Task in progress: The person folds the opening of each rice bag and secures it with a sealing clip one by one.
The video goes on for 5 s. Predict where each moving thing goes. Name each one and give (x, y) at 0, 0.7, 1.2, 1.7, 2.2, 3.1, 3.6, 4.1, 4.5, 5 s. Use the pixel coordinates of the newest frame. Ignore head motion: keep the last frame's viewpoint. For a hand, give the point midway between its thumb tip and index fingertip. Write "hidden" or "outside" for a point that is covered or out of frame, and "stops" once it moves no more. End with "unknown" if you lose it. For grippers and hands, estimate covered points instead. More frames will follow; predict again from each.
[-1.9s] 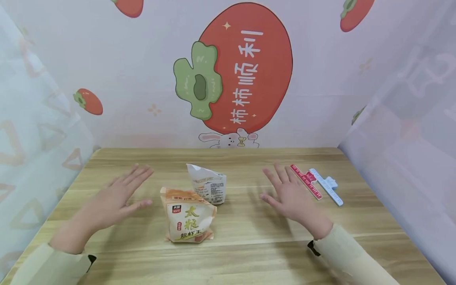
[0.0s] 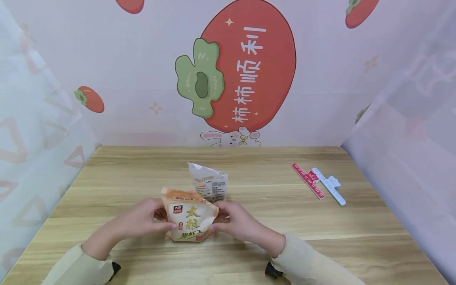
orange and cream rice bag: (190, 216) (204, 223) (216, 224) (225, 226) (229, 227) stops
left hand: (177, 221) (192, 227) (203, 231) (212, 232) (216, 234) (220, 209) (236, 204) (238, 205) (237, 201) (234, 203)
right hand: (207, 222) (219, 226) (230, 231) (240, 232) (244, 234) (252, 219) stops

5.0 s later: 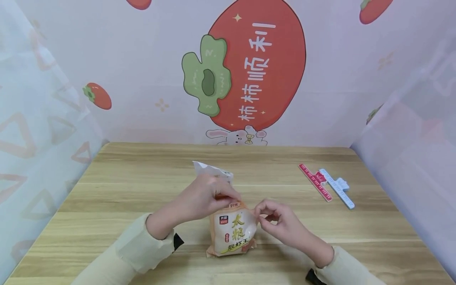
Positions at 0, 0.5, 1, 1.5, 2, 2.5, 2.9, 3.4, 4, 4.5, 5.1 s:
right hand: (257, 221) (254, 219) (247, 214) (245, 215) (246, 216) (243, 214) (236, 210) (238, 213) (249, 222) (249, 223) (254, 224)

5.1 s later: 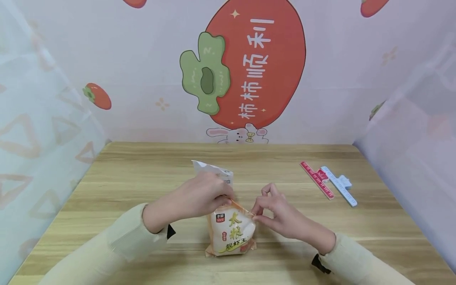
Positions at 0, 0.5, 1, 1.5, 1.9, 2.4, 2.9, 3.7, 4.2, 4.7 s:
right hand: (253, 223) (255, 223) (259, 217) (275, 198) (296, 179) (316, 166) (321, 171) (319, 175) (319, 171) (318, 170)

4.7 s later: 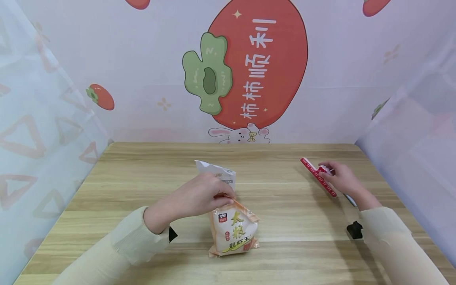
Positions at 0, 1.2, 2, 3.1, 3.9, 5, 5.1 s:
red and white sealing clip: (319, 176) (281, 195) (268, 206) (259, 214) (253, 210) stops
right hand: (320, 169) (285, 195) (272, 206) (262, 215) (257, 211) (255, 208) (255, 207)

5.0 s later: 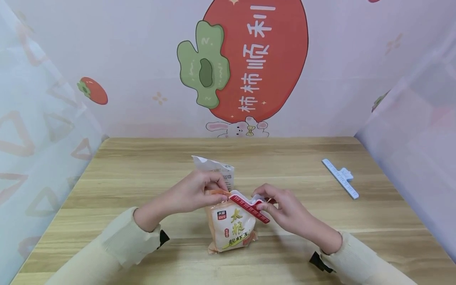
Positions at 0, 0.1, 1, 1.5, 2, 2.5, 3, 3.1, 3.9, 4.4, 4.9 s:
orange and cream rice bag: (232, 223) (231, 224) (230, 223) (231, 224) (230, 225) (230, 225) (230, 224) (229, 224) (229, 222) (231, 222) (242, 215)
red and white sealing clip: (250, 206) (250, 206) (243, 203) (239, 200) (239, 201) (239, 203) (240, 203) (240, 203) (240, 203) (243, 203) (254, 198)
left hand: (226, 201) (226, 200) (223, 202) (223, 204) (224, 202) (227, 205) (217, 205) (213, 210) (218, 232) (221, 231) (231, 223)
right hand: (254, 204) (254, 203) (247, 200) (243, 198) (247, 217) (247, 219) (246, 221) (247, 223) (244, 225) (246, 227) (256, 222)

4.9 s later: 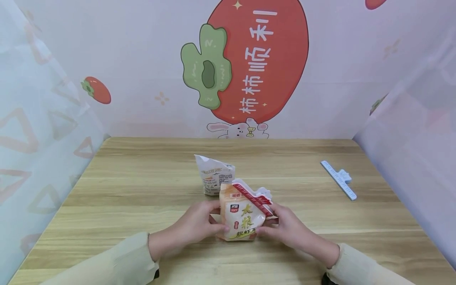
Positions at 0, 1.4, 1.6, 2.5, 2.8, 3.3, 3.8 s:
orange and cream rice bag: (242, 214) (275, 188) (278, 184) (288, 171) stops
red and white sealing clip: (254, 197) (288, 176) (292, 172) (301, 161) stops
left hand: (232, 221) (262, 193) (266, 189) (273, 177) (273, 175) (273, 177) (272, 181)
right hand: (256, 220) (287, 197) (291, 194) (299, 179) (298, 177) stops

